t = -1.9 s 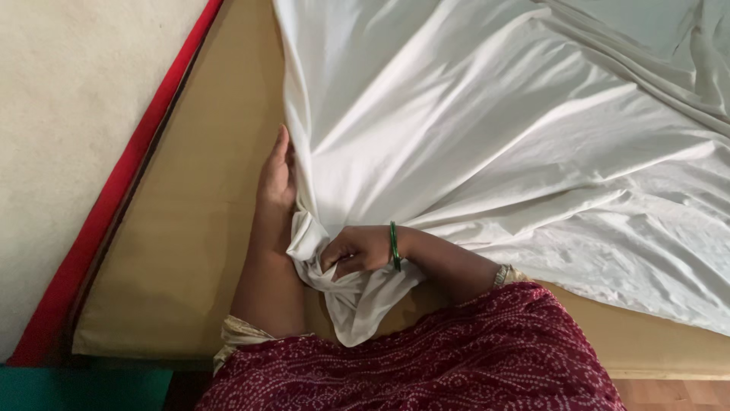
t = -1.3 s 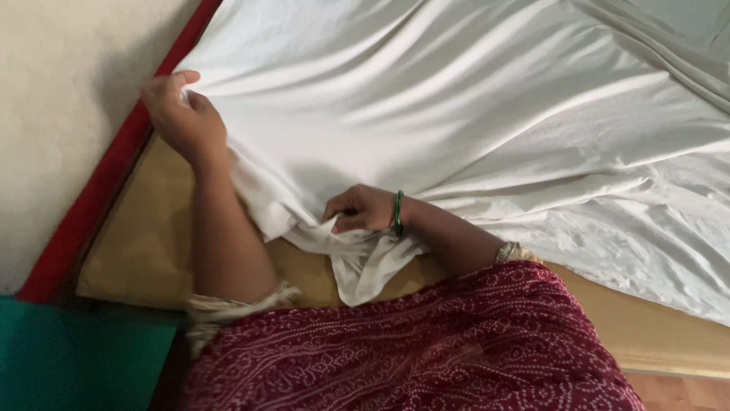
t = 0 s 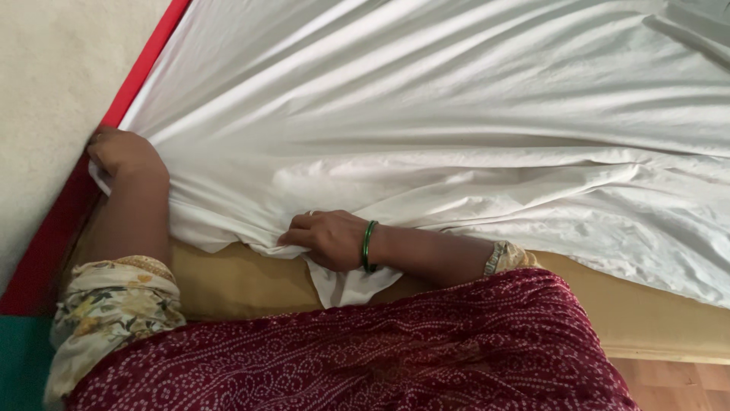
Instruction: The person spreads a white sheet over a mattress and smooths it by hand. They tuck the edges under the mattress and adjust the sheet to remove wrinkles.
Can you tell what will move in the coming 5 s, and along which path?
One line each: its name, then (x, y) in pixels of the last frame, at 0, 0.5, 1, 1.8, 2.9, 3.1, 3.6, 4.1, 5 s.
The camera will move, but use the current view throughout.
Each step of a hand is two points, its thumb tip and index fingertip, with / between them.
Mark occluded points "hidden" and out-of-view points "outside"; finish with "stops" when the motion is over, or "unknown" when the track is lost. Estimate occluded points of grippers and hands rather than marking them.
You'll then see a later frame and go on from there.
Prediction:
white bed sheet: (428, 126) (422, 126) (393, 119) (428, 119) (419, 107) (420, 102) (429, 113) (423, 117) (433, 112)
left hand: (128, 150)/(110, 142) (148, 133)/(128, 132) (130, 130)/(118, 127) (189, 94)/(192, 90) (181, 87)/(171, 82) (185, 91)/(183, 91) (233, 66)/(222, 45) (231, 83)/(190, 67) (210, 99)/(178, 82)
right hand: (309, 251)/(280, 239) (311, 257)/(289, 236) (179, 117)/(176, 111) (193, 149)/(186, 143) (218, 169)/(218, 160) (220, 166)/(221, 156) (222, 166)/(217, 154) (229, 160)/(209, 155) (380, 163)/(382, 129)

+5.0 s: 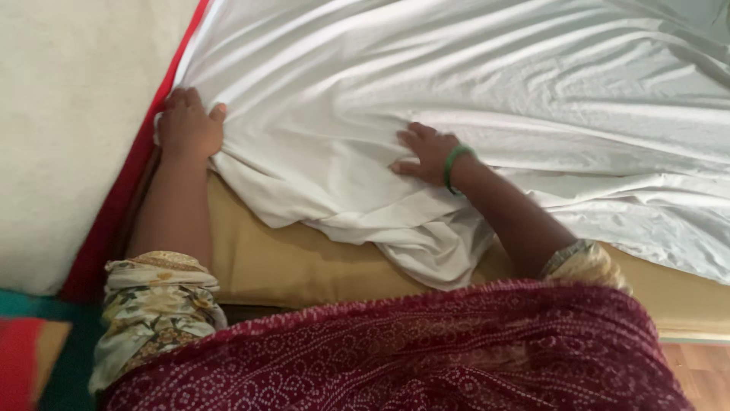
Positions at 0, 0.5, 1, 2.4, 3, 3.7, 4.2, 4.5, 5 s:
white bed sheet: (445, 114) (476, 109) (451, 126) (503, 105) (489, 133) (453, 136) (449, 134) (453, 136) (457, 131)
left hand: (221, 106)/(187, 89) (213, 124)/(181, 113) (181, 129)/(155, 130) (403, 193)/(425, 143) (246, 87)/(258, 95) (222, 147)/(216, 134) (220, 152)/(209, 143) (210, 153)/(205, 147) (201, 156)/(187, 149)
right hand: (395, 166)/(395, 133) (373, 187)/(360, 172) (333, 203)/(330, 172) (440, 185)/(436, 179) (408, 266)/(396, 258) (489, 172)/(484, 155) (514, 179)/(515, 173) (519, 172)/(519, 172) (489, 216)/(488, 212)

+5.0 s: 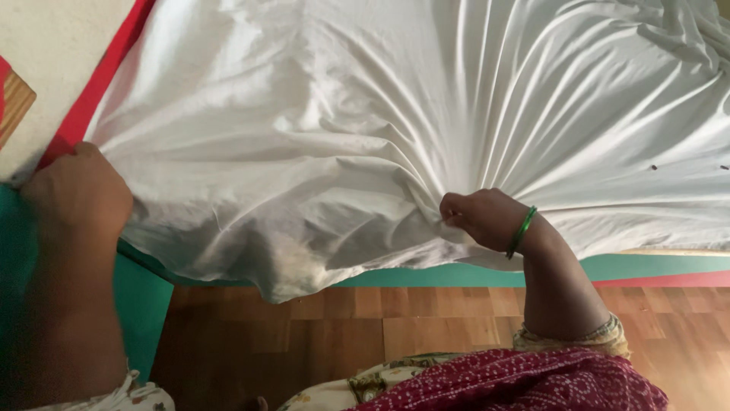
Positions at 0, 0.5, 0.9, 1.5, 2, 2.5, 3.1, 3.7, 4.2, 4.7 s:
white bed sheet: (411, 126) (393, 139) (376, 142) (368, 140) (358, 145) (360, 148) (350, 155) (346, 157) (320, 152) (341, 115)
left hand: (99, 172)/(80, 163) (89, 203)/(78, 200) (91, 212)/(78, 207) (3, 174)/outside (6, 181)/outside (67, 213)/(60, 185) (28, 145)/(35, 130) (57, 192)/(26, 159) (34, 189)/(12, 161) (44, 122)/(35, 106)
right hand: (450, 220)/(448, 214) (454, 223)/(453, 206) (433, 227)/(432, 215) (412, 221)/(407, 195) (388, 236)/(389, 229) (397, 200)/(395, 197) (443, 149)/(453, 150) (410, 219)/(412, 208) (450, 172)/(458, 150) (507, 142)/(504, 137)

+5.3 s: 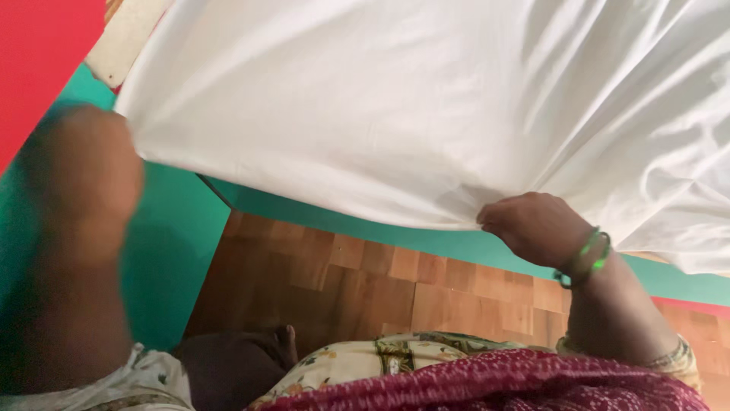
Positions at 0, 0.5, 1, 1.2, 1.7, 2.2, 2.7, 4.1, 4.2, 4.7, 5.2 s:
white bed sheet: (428, 108) (447, 105) (453, 105) (462, 105) (455, 105) (453, 108) (441, 97) (467, 106) (469, 106) (476, 104) (485, 103)
left hand: (109, 145)/(107, 153) (175, 147)/(172, 147) (188, 163)/(173, 138) (194, 166)/(186, 158) (259, 174)/(266, 157) (298, 180)/(302, 161) (332, 209)/(337, 190) (328, 198)/(330, 177) (326, 198)/(329, 177) (217, 146)/(207, 126) (221, 138)/(214, 130)
right hand: (491, 229)/(482, 224) (474, 228)/(472, 232) (482, 223)/(472, 227) (466, 228)/(463, 219) (443, 245)/(437, 218) (423, 254)/(414, 200) (409, 250)/(396, 215) (370, 254)/(356, 200) (368, 249)/(351, 199) (369, 245)/(353, 210) (368, 253)/(349, 217)

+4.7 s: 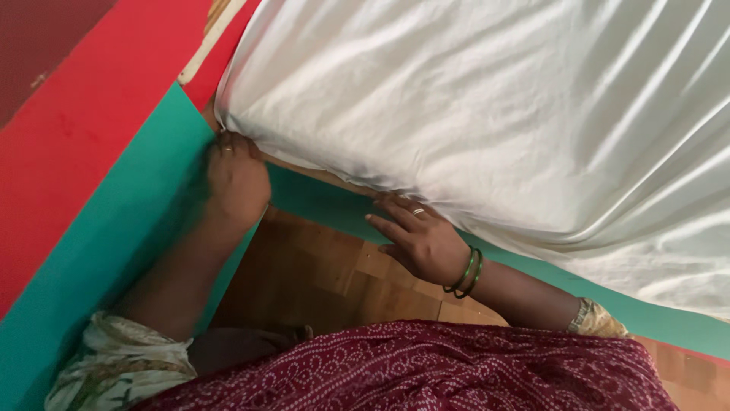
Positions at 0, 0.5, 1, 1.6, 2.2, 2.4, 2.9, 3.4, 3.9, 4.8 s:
white bed sheet: (490, 120) (497, 118) (503, 125) (508, 129) (501, 145) (502, 134) (546, 131) (507, 140) (458, 149) (583, 156)
left hand: (254, 157)/(246, 140) (256, 150)/(251, 143) (278, 72)/(248, 52) (445, 219)/(447, 152) (544, 264)/(568, 188) (562, 257)/(575, 177) (565, 266)/(575, 189) (555, 254)/(565, 184) (536, 239)/(550, 183) (522, 181)/(527, 139)
right hand: (385, 251)/(370, 217) (383, 258)/(367, 223) (381, 261)/(363, 222) (502, 227)/(523, 161) (630, 225)/(679, 176) (622, 238)/(666, 172) (583, 267)/(616, 206) (577, 248)/(607, 193) (586, 216)/(621, 175) (571, 229)/(597, 187)

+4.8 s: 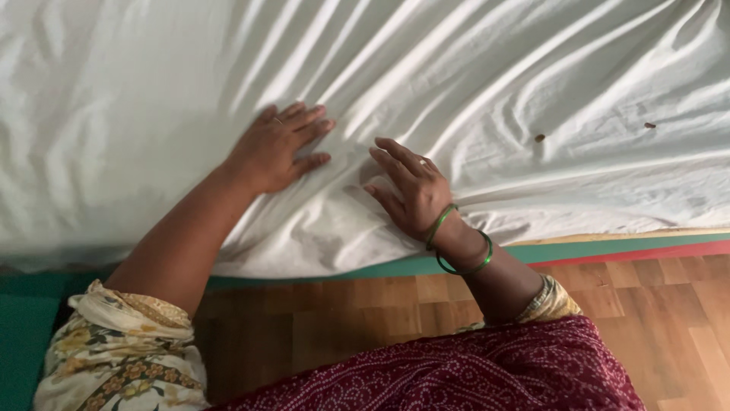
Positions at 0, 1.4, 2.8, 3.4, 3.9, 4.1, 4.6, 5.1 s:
white bed sheet: (365, 126) (317, 111) (326, 129) (327, 126) (322, 126) (319, 124) (324, 126) (317, 125)
left hand: (329, 158)/(328, 120) (290, 181)/(299, 163) (307, 241)/(321, 237) (327, 235)/(340, 221) (341, 250)/(350, 228) (337, 281)/(331, 262) (300, 231)/(289, 202) (308, 240)/(293, 223)
right hand: (368, 190)/(375, 149) (518, 147)/(529, 145) (478, 224)/(466, 221) (474, 224)/(467, 225) (420, 259)/(418, 242) (370, 259)/(360, 232) (375, 229)/(363, 197) (360, 236)/(352, 208)

